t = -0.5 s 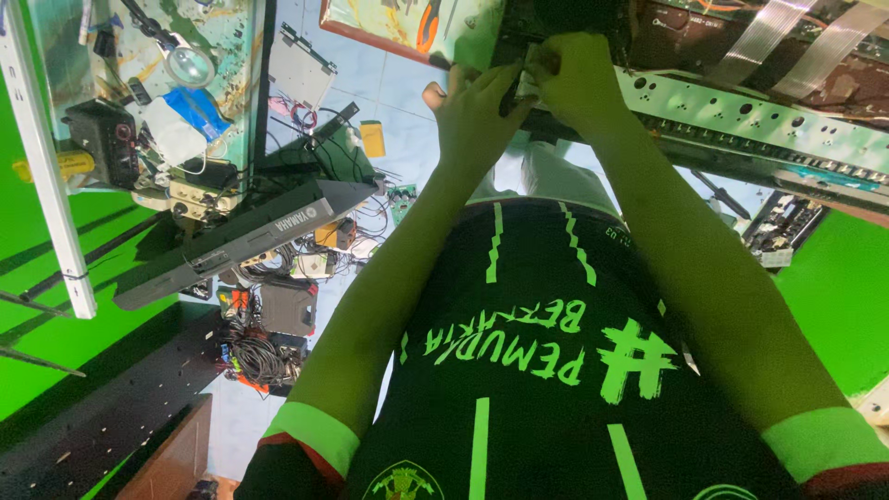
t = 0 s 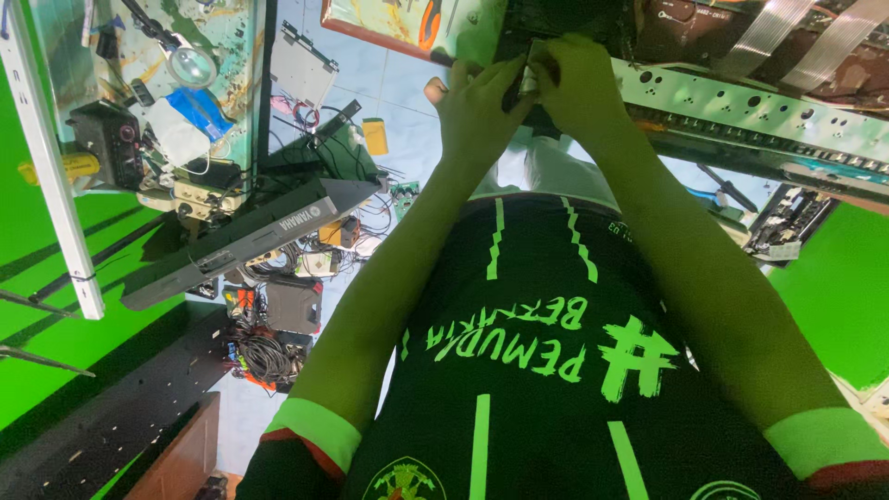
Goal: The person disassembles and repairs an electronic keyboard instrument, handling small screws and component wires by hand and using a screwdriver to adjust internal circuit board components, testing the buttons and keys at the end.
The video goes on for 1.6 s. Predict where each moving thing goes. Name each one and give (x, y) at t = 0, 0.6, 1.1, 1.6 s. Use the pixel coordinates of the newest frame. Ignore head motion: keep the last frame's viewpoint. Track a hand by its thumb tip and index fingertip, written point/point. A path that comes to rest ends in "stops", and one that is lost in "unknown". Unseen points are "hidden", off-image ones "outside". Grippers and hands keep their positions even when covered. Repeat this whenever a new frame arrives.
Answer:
right hand: (533, 63)/(537, 55) (529, 64)/(537, 52) (537, 60)/(537, 49) (588, 97)/(595, 93)

